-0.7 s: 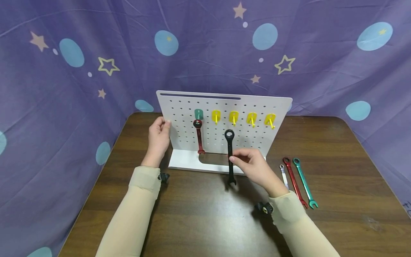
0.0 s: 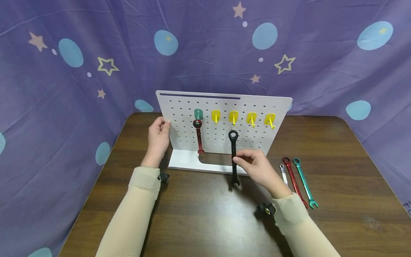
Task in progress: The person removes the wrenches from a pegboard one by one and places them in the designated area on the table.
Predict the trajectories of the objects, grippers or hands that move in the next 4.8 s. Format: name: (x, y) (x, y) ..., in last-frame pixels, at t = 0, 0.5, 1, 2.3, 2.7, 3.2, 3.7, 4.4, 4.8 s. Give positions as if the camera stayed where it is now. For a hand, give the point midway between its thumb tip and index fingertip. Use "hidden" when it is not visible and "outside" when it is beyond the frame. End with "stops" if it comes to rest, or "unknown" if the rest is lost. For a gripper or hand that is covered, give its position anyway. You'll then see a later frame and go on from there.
black combination wrench: (234, 158) (238, 160) (242, 160) (250, 160) (254, 161) (258, 161) (264, 161) (273, 162) (279, 164)
right hand: (228, 158) (231, 159) (235, 159) (245, 159) (248, 160) (252, 160) (258, 160) (267, 161) (272, 162)

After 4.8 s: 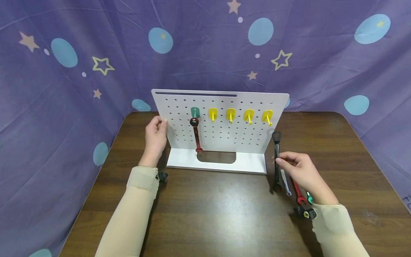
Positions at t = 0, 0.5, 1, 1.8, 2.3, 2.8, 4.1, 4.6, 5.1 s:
black combination wrench: (277, 161) (286, 163) (295, 164) (306, 172) (311, 175) (315, 178) stops
right hand: (270, 159) (279, 160) (289, 162) (300, 167) (304, 171) (308, 174) (307, 176) (309, 174) (298, 165)

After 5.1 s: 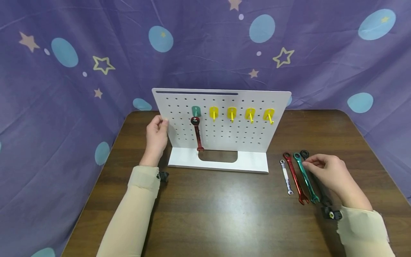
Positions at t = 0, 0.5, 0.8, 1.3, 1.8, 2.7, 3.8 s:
right hand: (300, 164) (290, 165) (281, 164) (269, 164) (255, 161) (240, 156) (219, 149)

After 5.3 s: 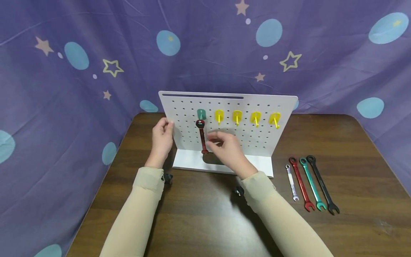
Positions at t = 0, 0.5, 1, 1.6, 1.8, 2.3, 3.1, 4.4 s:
large red combination wrench: (202, 137) (202, 138) (203, 143) (201, 148) (201, 149) (202, 148) (203, 151) (223, 158)
right hand: (201, 140) (196, 140) (195, 143) (193, 149) (193, 150) (194, 148) (195, 152) (215, 158)

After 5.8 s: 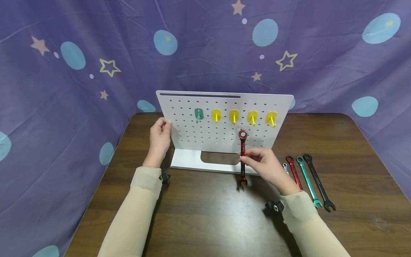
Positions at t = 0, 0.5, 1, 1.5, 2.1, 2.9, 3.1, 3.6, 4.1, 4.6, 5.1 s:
large red combination wrench: (243, 158) (250, 159) (257, 160) (266, 162) (273, 163) (285, 164) (290, 165) (300, 169) (306, 173) (318, 175) (326, 179)
right hand: (235, 158) (242, 158) (250, 160) (259, 161) (265, 162) (278, 163) (282, 163) (294, 166) (300, 168) (311, 170) (317, 174)

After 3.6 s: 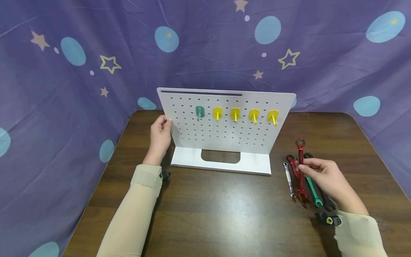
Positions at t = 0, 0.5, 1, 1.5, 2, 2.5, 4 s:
large red combination wrench: (301, 168) (307, 172) (319, 175) (327, 178) (330, 178) stops
right hand: (295, 165) (301, 167) (312, 169) (318, 173) (321, 174) (323, 177) (325, 178)

